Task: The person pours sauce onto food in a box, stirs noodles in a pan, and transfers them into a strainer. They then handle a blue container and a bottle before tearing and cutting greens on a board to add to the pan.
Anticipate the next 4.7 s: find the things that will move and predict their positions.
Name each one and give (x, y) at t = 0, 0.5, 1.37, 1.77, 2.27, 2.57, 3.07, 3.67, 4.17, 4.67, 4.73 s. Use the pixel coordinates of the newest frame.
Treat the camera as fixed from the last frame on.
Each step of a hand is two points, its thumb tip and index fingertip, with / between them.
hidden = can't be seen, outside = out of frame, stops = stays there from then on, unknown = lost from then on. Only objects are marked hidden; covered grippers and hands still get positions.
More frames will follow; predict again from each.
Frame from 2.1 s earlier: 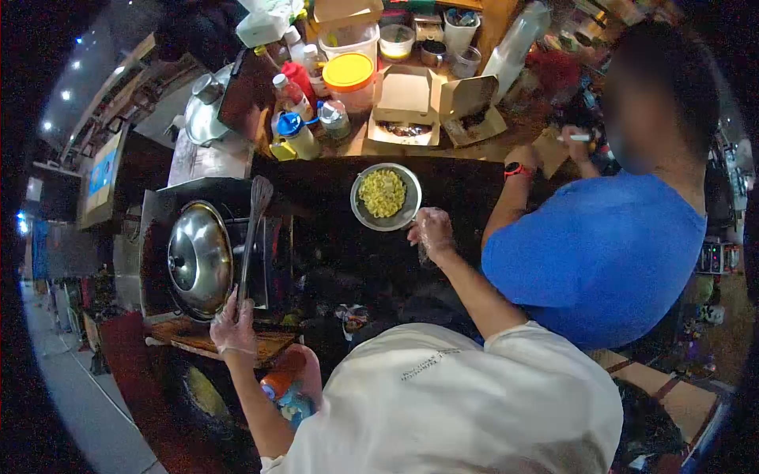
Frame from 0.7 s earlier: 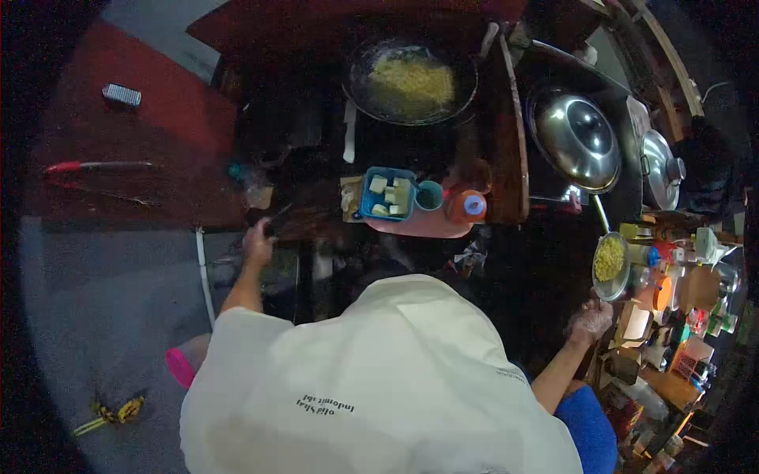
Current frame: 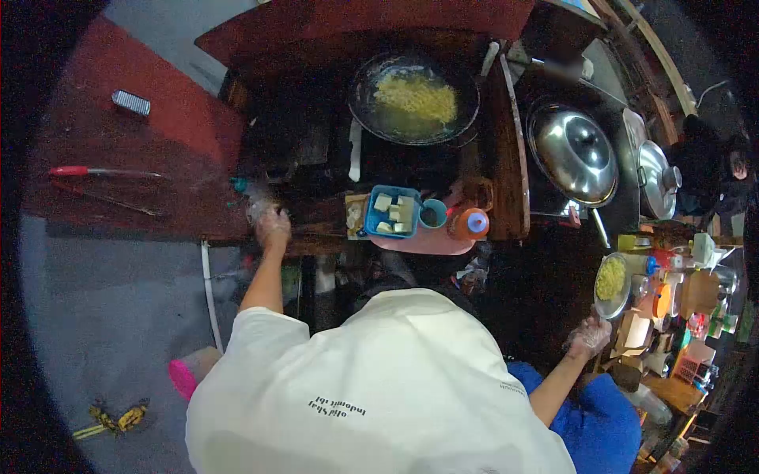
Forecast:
round metal mesh strainer: (612, 286) (615, 293) (624, 302) (621, 302) (620, 302) (621, 303) (617, 285) (609, 286) (603, 273) (611, 286) (613, 292)
portion of yellow noodles: (610, 278) (615, 287) (625, 296) (623, 297) (622, 297) (622, 297) (615, 279) (607, 279) (603, 266) (612, 281) (615, 287)
left hand: (284, 208)/(276, 208) (300, 195)/(294, 201) (295, 187)/(294, 192) (300, 191)/(293, 193) (298, 194)/(291, 197) (304, 190)/(299, 187) (298, 186)/(304, 191) (295, 186)/(303, 196) (291, 191)/(297, 191) (349, 206)/(345, 219) (377, 203)/(371, 216)
right hand: (603, 315)/(600, 307) (607, 321)/(603, 316) (611, 330)/(607, 323) (610, 332)/(605, 325) (611, 333)/(605, 325) (610, 331)/(602, 325) (610, 311)/(605, 309) (599, 317)/(594, 311) (598, 306)/(593, 300) (603, 319)/(594, 316) (604, 323)/(595, 320)

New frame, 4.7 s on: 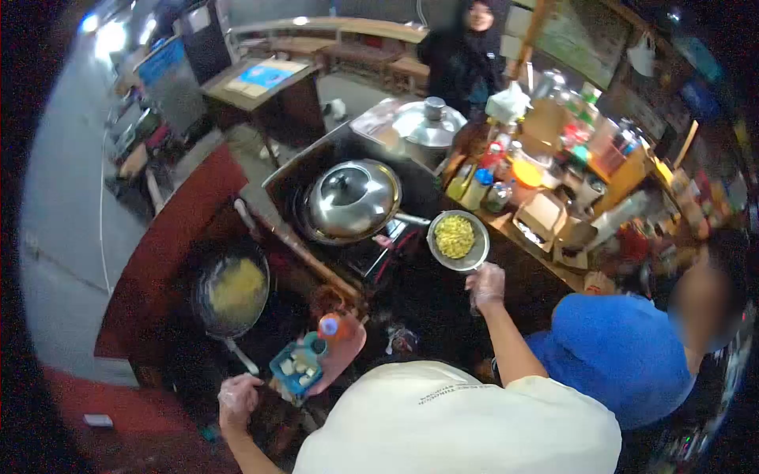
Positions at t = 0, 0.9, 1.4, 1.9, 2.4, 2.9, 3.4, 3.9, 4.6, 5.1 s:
round metal mesh strainer: (458, 241) (476, 274) (472, 267) (468, 259) (476, 267) (480, 287) (478, 294) (470, 299) (492, 280) (513, 267)
portion of yellow noodles: (454, 237) (472, 270) (467, 264) (464, 256) (472, 263) (476, 281) (474, 290) (466, 295) (488, 276) (512, 263)
left hand: (251, 377)/(258, 386) (447, 292)/(462, 238) (435, 329)/(440, 312) (437, 340)/(440, 328) (416, 328)/(418, 319) (388, 278)/(367, 217) (345, 287)/(338, 302) (357, 319)/(296, 272) (473, 263)/(471, 203) (550, 211)/(554, 205)
right hand: (480, 263)/(472, 271) (492, 298)/(484, 301) (489, 291)/(480, 296) (487, 286)/(477, 292) (498, 292)/(487, 299) (498, 313)/(487, 316) (498, 324)/(487, 326) (490, 330)/(479, 332) (511, 303)/(501, 312) (532, 284)/(526, 293)

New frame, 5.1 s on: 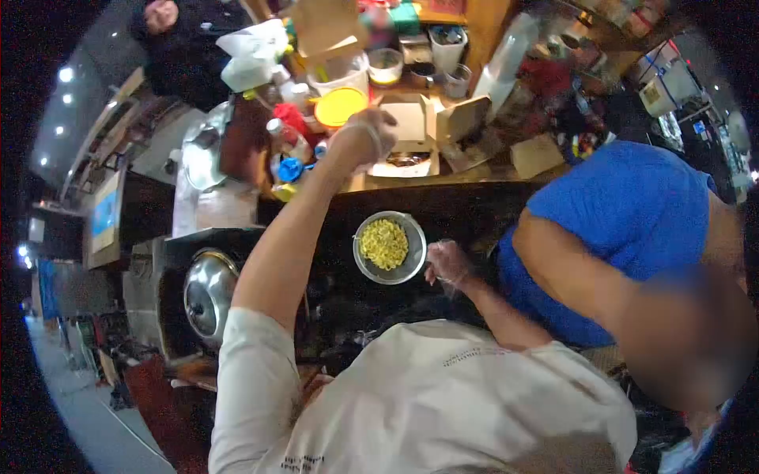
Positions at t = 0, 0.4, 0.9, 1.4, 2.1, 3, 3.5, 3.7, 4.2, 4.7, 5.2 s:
round metal mesh strainer: (389, 248) (389, 243) (395, 240) (387, 229) (390, 221) (390, 220) (398, 207) (404, 195) (440, 175) (467, 159) (444, 135)
brown takeaway box with dark sauce: (404, 142) (404, 142) (404, 142) (386, 157) (382, 163) (396, 153) (379, 145) stops
brown takeaway box with seasoning: (467, 135) (452, 131) (458, 147) (452, 141) stops
portion of yellow noodles: (383, 244) (383, 239) (391, 235) (382, 225) (385, 217) (385, 214) (393, 200) (397, 189) (435, 177) (464, 159) (445, 162)
left hand: (384, 142)/(386, 125) (426, 126)/(425, 127) (435, 170)/(443, 160) (381, 111)/(378, 108) (373, 165)/(377, 148) (380, 130)/(378, 122) (296, 179)/(291, 165) (258, 244)/(257, 225) (251, 344)/(252, 325) (257, 339)/(256, 322) (261, 332)/(258, 314)
right hand: (426, 250)/(427, 265) (419, 253)/(416, 263) (421, 248)/(421, 260) (419, 242)/(415, 252) (416, 232)/(411, 242) (424, 238)/(414, 245) (432, 233)/(419, 250) (436, 222)/(425, 229) (471, 183)/(461, 192) (489, 160)/(489, 150) (454, 134)/(458, 132)

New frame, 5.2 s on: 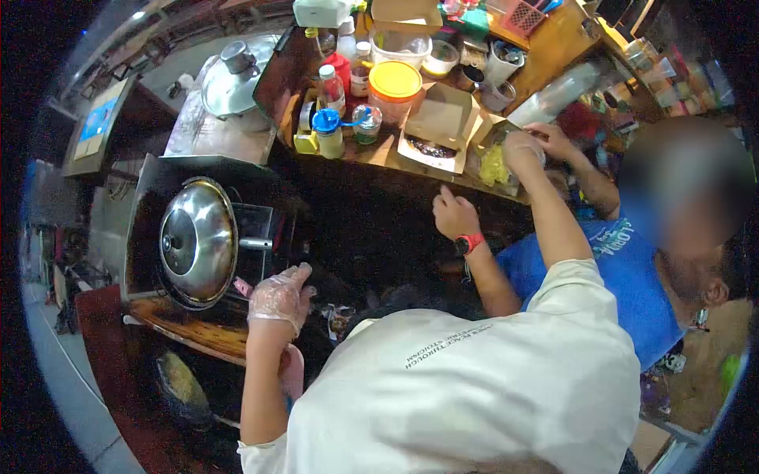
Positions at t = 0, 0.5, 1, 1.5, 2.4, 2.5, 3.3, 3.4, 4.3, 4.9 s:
round metal mesh strainer: (499, 145) (455, 132) (399, 120) (330, 317) (275, 368) (273, 373) (249, 416) (236, 424) (205, 403) (204, 398)
long steel tongs: hidden hidden outside (302, 471) outside outside (214, 435) (216, 438) outside outside
portion of yellow noodles: (181, 382) (181, 382) (181, 382) (181, 382) (181, 382) (181, 382) (197, 381) (198, 383) (182, 407) (205, 378)
left hand: (307, 290)/(305, 269) (313, 389)/(306, 375) (312, 464)/(308, 461) (294, 446)/(294, 443) outside outside (227, 448)/(228, 447) (230, 454)/(229, 453) outside outside
right hand: (509, 147)/(511, 146) (462, 131)/(466, 127) (436, 96)/(437, 88) (344, 315)/(364, 311) (294, 367)/(306, 363) (292, 371)/(301, 366) (259, 405)/(271, 402) (241, 412)/(255, 410) (201, 394)/(206, 387) (218, 389)/(214, 379)

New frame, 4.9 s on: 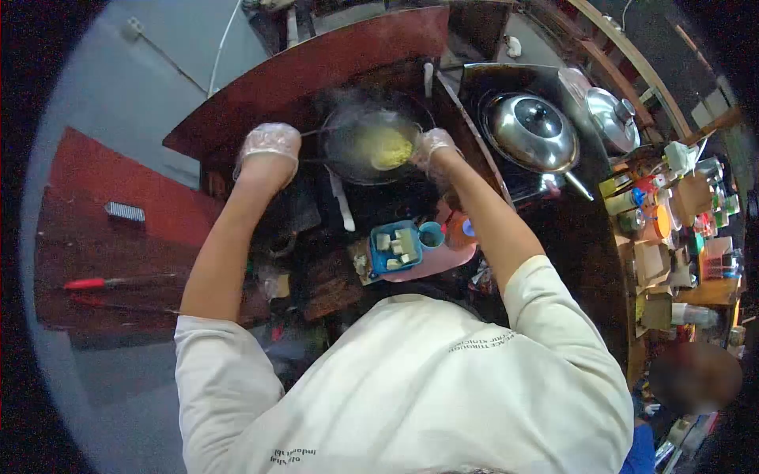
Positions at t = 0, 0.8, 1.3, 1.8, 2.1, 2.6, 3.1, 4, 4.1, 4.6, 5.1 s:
round metal mesh strainer: (389, 146) (412, 141) (390, 131) (398, 122) (394, 109) (409, 119) (386, 128) (404, 101) (407, 106) (396, 107) (398, 115)
long steel tongs: (326, 145) (338, 144) (348, 135) (311, 173) (347, 166) (321, 136) (326, 134) (316, 118) (319, 108) (297, 146) (329, 132)
portion of yellow noodles: (389, 148) (398, 141) (385, 132) (393, 124) (389, 111) (405, 119) (380, 127) (397, 103) (399, 107) (390, 108) (392, 115)
left hand: (285, 143)/(285, 142) (316, 160)/(307, 164) (323, 143)/(321, 144) (297, 181)/(281, 175) (333, 176)/(323, 171) (297, 158)/(292, 156) (302, 157)/(287, 149) (296, 138)/(289, 132) (293, 130)/(285, 127) (276, 165)/(266, 161) (306, 163)/(292, 155)
right hand: (414, 161)/(421, 155) (428, 137)/(431, 141) (414, 132)/(409, 142) (428, 126)/(423, 132) (430, 103)/(426, 112) (438, 114)/(434, 120) (417, 133)/(410, 138) (447, 94)/(443, 101) (447, 102)/(445, 109) (428, 113)/(419, 119) (421, 118)/(417, 126)

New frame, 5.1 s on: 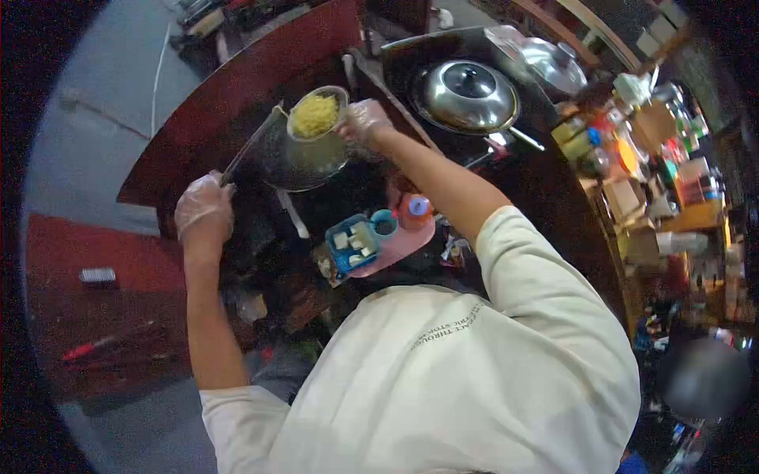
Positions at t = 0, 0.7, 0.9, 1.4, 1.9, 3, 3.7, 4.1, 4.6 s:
round metal mesh strainer: (318, 114) (302, 110) (301, 112) (501, 108) (634, 215) (646, 204) (591, 130) (373, 252) (314, 295)
long steel tongs: (247, 150) (245, 217) (220, 183) (406, 154) (630, 209) (631, 204) (290, 183) (103, 279) (110, 289)
portion of yellow noodles: (314, 115) (297, 111) (297, 112) (500, 107) (641, 216) (635, 207) hidden hidden hidden
left hand: (232, 186)/(219, 183) (248, 264)/(244, 262) (234, 240)/(223, 229) (390, 214)/(378, 186) (618, 212)/(613, 196) (619, 210)/(616, 204) (330, 278)/(304, 256) (72, 308)/(66, 295) (74, 304)/(74, 297)
right hand: (341, 111)/(338, 120) (336, 119)/(331, 127) (332, 124)/(328, 131) (520, 137)/(511, 142) (643, 223)/(635, 222) (650, 212)/(649, 213) (621, 160)/(615, 156) (436, 236)/(421, 240) (349, 288)/(351, 284)

